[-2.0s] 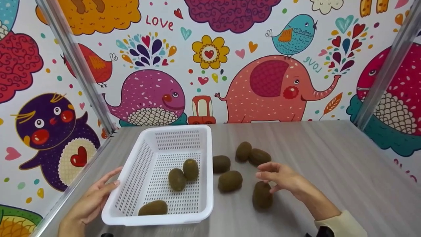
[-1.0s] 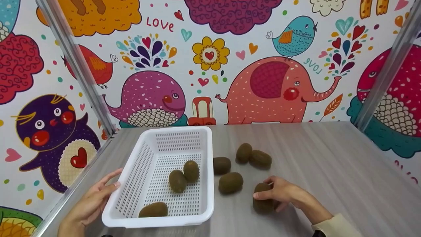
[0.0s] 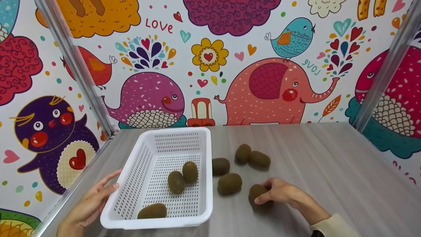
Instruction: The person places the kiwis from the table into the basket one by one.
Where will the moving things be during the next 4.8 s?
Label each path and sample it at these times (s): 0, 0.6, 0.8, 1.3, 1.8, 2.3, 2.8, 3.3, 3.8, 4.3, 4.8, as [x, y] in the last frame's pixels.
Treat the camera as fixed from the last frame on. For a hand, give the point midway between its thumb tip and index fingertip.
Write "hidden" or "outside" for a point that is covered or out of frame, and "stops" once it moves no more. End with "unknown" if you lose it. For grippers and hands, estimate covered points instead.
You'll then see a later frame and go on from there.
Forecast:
brown kiwi: [260, 197] [256, 193] [254, 191] [249, 188] [240, 183] [224, 176] [207, 171] [192, 168] [176, 167] [171, 177] [171, 183]
right hand: [259, 198] [255, 194] [253, 189] [248, 186] [237, 181] [224, 175] [205, 168] [190, 164] [171, 163] [166, 175] [168, 182]

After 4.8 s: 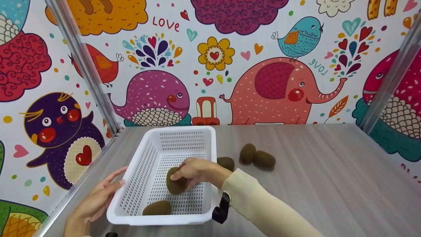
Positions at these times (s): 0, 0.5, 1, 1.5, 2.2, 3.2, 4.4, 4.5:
brown kiwi: [176, 180] [169, 195] stops
right hand: [173, 180] [176, 178] [188, 176] [209, 171] [225, 176] [230, 180] [232, 184] [232, 185]

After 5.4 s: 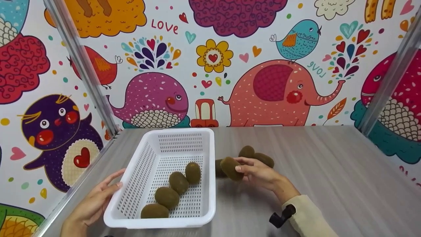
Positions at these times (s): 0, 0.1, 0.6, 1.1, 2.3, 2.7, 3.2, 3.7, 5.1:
brown kiwi: [232, 169] [231, 167] [226, 164] [219, 165] [178, 158] [167, 173] [166, 184] [145, 195] [145, 195]
right hand: [231, 169] [232, 168] [227, 164] [218, 165] [173, 157] [163, 173] [163, 181] [168, 184] [222, 164]

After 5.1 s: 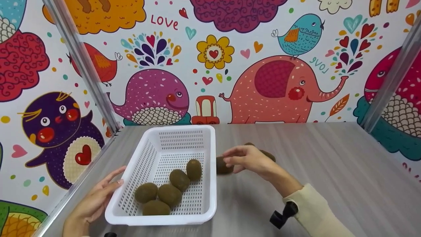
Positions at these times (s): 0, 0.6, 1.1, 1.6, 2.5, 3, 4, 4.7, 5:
brown kiwi: [268, 156] [268, 156] [268, 156] [268, 156] [263, 159] [263, 155] [252, 153] [240, 157] [234, 160]
right hand: [223, 161] [247, 155] [261, 148] [263, 151] [262, 160] [261, 155] [252, 153] [240, 156] [233, 158]

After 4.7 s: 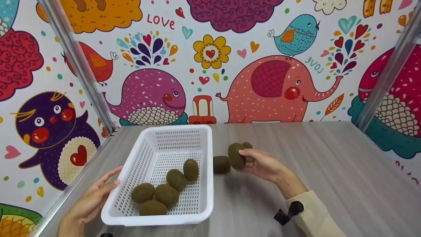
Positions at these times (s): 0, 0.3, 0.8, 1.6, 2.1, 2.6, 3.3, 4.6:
brown kiwi: [237, 156] [231, 160] [218, 167] [198, 157] [182, 160] [174, 165] [175, 161] [175, 161]
right hand: [237, 155] [230, 158] [218, 165] [197, 156] [180, 157] [170, 163] [170, 168] [219, 141]

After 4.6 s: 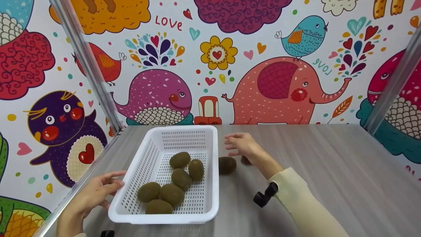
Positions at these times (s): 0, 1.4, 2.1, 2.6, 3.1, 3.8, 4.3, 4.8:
brown kiwi: [246, 159] [246, 159] [248, 154] [248, 153] [245, 147] [231, 137] [213, 144] [201, 155]
right hand: [224, 142] [253, 146] [252, 151] [249, 152] [246, 147] [231, 136] [214, 142] [199, 153]

